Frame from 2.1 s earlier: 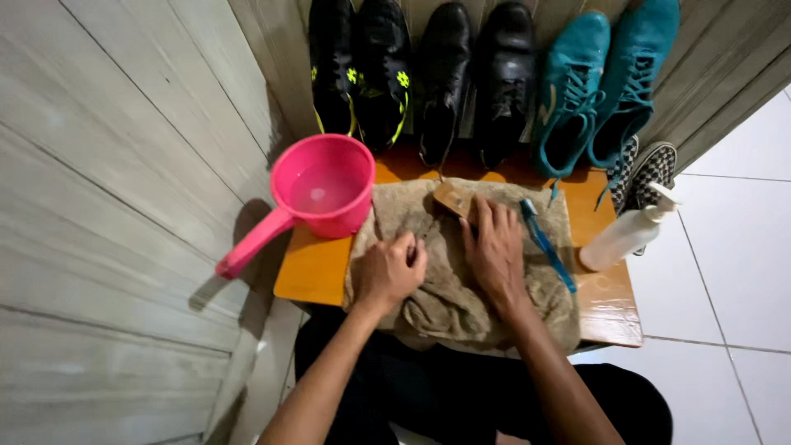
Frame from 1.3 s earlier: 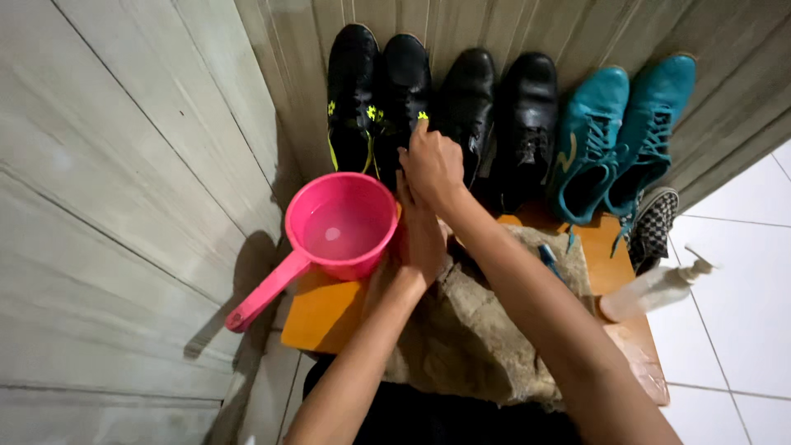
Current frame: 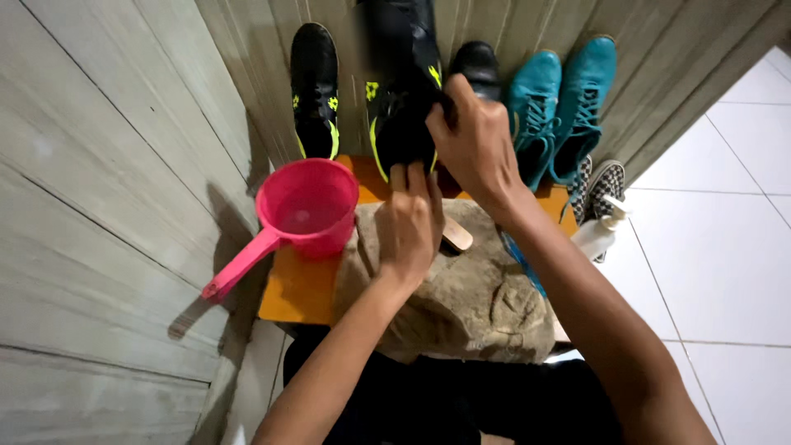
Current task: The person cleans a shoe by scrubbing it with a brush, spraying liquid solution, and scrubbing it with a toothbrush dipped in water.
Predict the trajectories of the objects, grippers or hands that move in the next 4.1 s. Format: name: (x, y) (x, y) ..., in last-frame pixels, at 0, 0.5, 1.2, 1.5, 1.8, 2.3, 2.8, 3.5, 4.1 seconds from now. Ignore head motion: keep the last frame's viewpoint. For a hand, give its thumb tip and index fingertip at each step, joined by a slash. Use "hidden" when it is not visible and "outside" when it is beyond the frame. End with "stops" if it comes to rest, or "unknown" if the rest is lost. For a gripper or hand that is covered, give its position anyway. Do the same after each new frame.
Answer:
black and neon-yellow soccer shoe: (403, 77) (434, 189) (412, 221) (438, 230) (435, 234) (426, 234) (427, 227) (433, 235) (427, 229)
wooden shoe brush: (450, 231) (458, 198) (467, 206) (462, 228) (462, 236) (470, 221) (469, 231) (465, 218) (461, 232)
left hand: (432, 180)/(419, 168) (391, 234)/(389, 236) (416, 224)/(398, 212) (416, 211)/(406, 217) (409, 208)/(401, 213) (401, 208)/(395, 211) (400, 204)/(395, 207) (411, 218)/(407, 215) (401, 209)/(396, 212)
right hand: (436, 107)/(451, 116) (450, 207)/(457, 181) (462, 201)/(457, 160) (460, 222)/(459, 185) (453, 220)/(447, 185) (440, 216)/(446, 192) (452, 219)/(444, 185) (450, 207)/(443, 176) (454, 228)/(442, 194)

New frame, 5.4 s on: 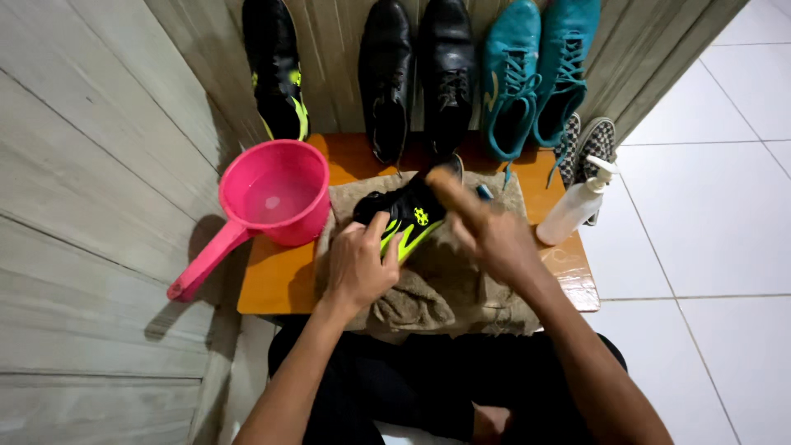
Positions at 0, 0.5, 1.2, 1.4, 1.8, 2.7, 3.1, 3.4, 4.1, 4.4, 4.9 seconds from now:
black and neon-yellow soccer shoe: (405, 215) (385, 215) (384, 217) (392, 223) (397, 220) (388, 222) (394, 227) (393, 225) (394, 224) (393, 225) (395, 232)
wooden shoe brush: (452, 193) (431, 199) (429, 194) (449, 183) (466, 175) (454, 180) (419, 205) (425, 209) (433, 208) (437, 207) (447, 210)
left hand: (397, 236)/(390, 221) (385, 251)/(392, 245) (410, 188)/(388, 200) (408, 187)/(399, 207) (405, 211)/(407, 223) (399, 223)/(400, 218) (408, 231)/(409, 222) (405, 221)/(401, 216) (388, 199)/(399, 220) (381, 198)/(403, 219) (396, 210)/(404, 214)
right hand: (451, 211)/(450, 175) (429, 219)/(427, 191) (426, 218)/(428, 172) (440, 209)/(448, 165) (450, 201)/(443, 157) (436, 213)/(433, 171) (411, 225)/(397, 182) (425, 226)/(422, 189) (425, 234)/(420, 193) (433, 232)/(426, 189) (441, 233)/(440, 187)

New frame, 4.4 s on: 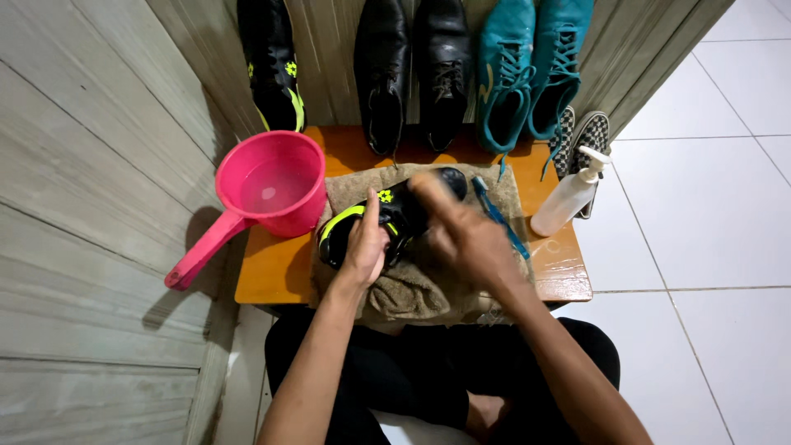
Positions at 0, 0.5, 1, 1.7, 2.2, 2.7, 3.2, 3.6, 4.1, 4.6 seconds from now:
black and neon-yellow soccer shoe: (391, 216) (393, 223) (413, 235) (394, 229) (396, 227) (436, 231) stops
wooden shoe brush: (435, 198) (445, 200) (505, 185) (457, 192) (457, 186) (479, 191) (452, 191) (453, 194) (454, 196) (480, 192)
left hand: (379, 188)/(400, 211) (394, 201)/(402, 205) (423, 240)/(412, 202) (395, 191)/(417, 181) (411, 190)/(414, 190) (447, 187)/(440, 187) (390, 304)/(401, 279) (334, 305)/(327, 294) (369, 273)/(340, 264) (423, 240)/(416, 206)
right hand: (430, 222)/(424, 180) (438, 223)/(437, 178) (499, 208)/(515, 194) (444, 223)/(447, 174) (443, 215)/(449, 170) (469, 204)/(484, 202) (422, 227)/(461, 191) (428, 225)/(464, 189) (432, 225)/(466, 197) (470, 205)/(484, 196)

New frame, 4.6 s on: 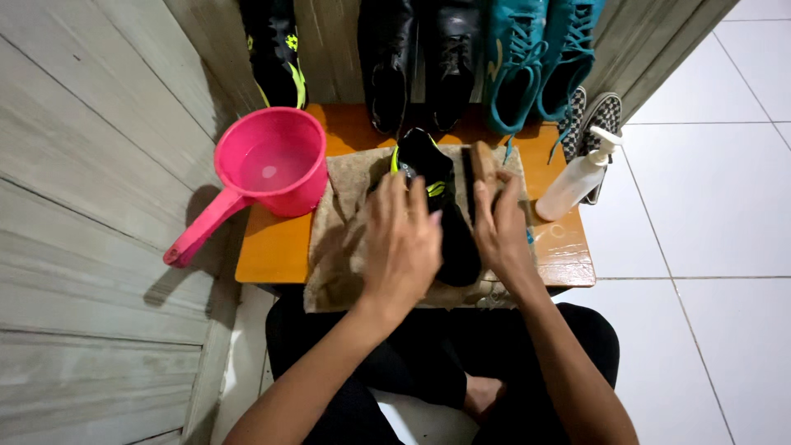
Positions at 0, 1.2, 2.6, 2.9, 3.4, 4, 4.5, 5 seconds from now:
black and neon-yellow soccer shoe: (436, 208) (402, 211) (410, 215) (407, 212) (407, 213) (403, 210) (403, 211) (409, 214)
wooden shoe brush: (482, 172) (453, 174) (472, 170) (470, 170) (459, 166) (463, 171) (440, 183) (467, 162)
left hand: (422, 220)/(416, 185) (404, 184)/(421, 182) (404, 200)/(412, 204) (402, 197)/(412, 203) (399, 195)/(407, 200) (392, 192)/(402, 194) (391, 193)/(401, 192) (399, 200)/(409, 203)
right hand: (472, 185)/(487, 176) (451, 199)/(447, 154) (468, 189)/(465, 141) (461, 192)/(461, 141) (449, 194)/(449, 146) (453, 202)/(450, 153) (446, 199)/(443, 149) (462, 183)/(459, 136)

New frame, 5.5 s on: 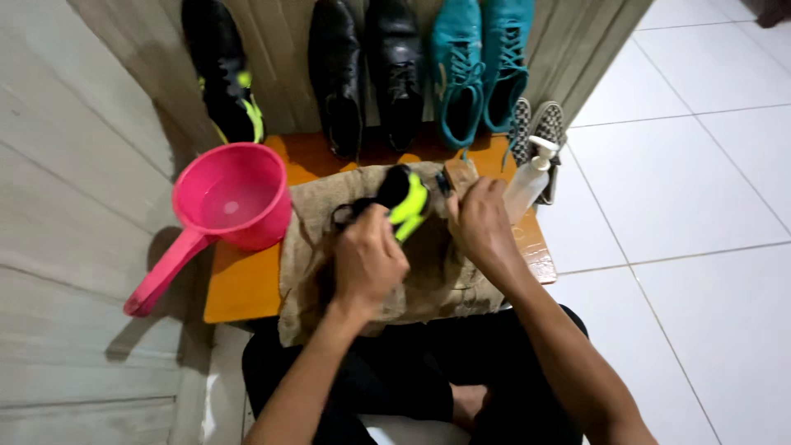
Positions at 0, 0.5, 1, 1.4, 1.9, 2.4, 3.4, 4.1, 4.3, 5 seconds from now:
black and neon-yellow soccer shoe: (377, 235) (357, 230) (358, 230) (358, 230) (357, 227) (354, 227) (384, 236) (385, 216) (381, 236) (378, 239)
wooden shoe brush: (461, 180) (493, 153) (478, 159) (474, 161) (465, 160) (412, 162) stops
translucent pump bottle: (528, 184) (528, 184) (528, 184) (528, 184) (528, 184) (528, 184) (518, 191) (504, 211) (481, 228) (426, 244)
left hand: (384, 223)/(392, 220) (372, 196)/(372, 197) (380, 201)/(378, 202) (379, 202)/(377, 200) (377, 200)/(374, 197) (371, 198)/(367, 194) (378, 203)/(352, 194) (387, 226)/(381, 218) (377, 225)/(374, 223) (366, 216)/(371, 229)
right hand: (448, 196)/(469, 195) (485, 154)/(502, 152) (470, 169)/(491, 153) (471, 167)/(491, 152) (461, 174)/(479, 160) (424, 175)/(417, 155) (495, 175)/(534, 134) (501, 175)/(525, 119) (462, 196)/(469, 142) (415, 244)/(407, 210)

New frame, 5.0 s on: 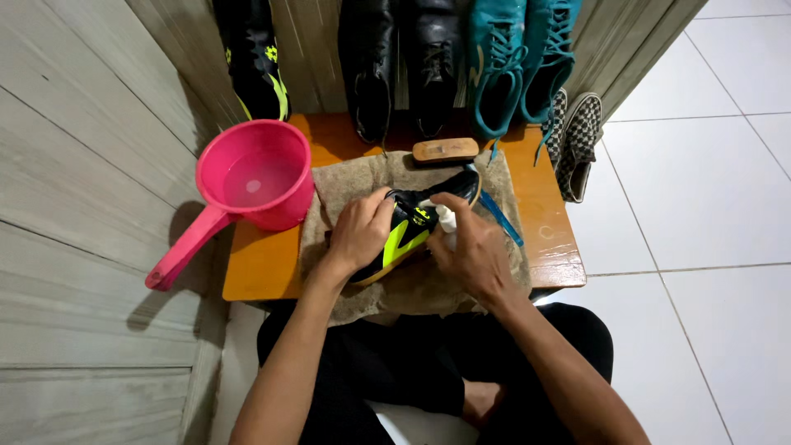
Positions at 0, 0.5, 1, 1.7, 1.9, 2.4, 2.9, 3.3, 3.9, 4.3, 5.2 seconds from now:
black and neon-yellow soccer shoe: (403, 227) (409, 234) (405, 229) (404, 229) (402, 230) (409, 227) (407, 237) (412, 209) (417, 188) (422, 198) (398, 205)
translucent pump bottle: (455, 237) (484, 244) (476, 233) (477, 237) (482, 232) (473, 238) (473, 235) (490, 232) (476, 228) (476, 225) (472, 222)
left hand: (392, 204)/(396, 217) (422, 227)/(416, 220) (382, 184)/(381, 170) (403, 191)/(386, 171) (420, 224)/(420, 195) (388, 191)/(373, 184) (428, 222)/(400, 220) (414, 200)/(411, 216) (424, 190)/(421, 200) (452, 187)/(439, 202) (413, 208)/(401, 220)
right hand: (442, 236)/(436, 200) (448, 204)/(460, 200) (456, 195)/(470, 235) (450, 193)/(460, 230) (455, 185)/(465, 224) (440, 201)/(451, 231) (444, 203)/(457, 228) (493, 177)/(472, 222) (481, 177)/(453, 217) (485, 180)/(474, 217) (470, 173)/(449, 209)

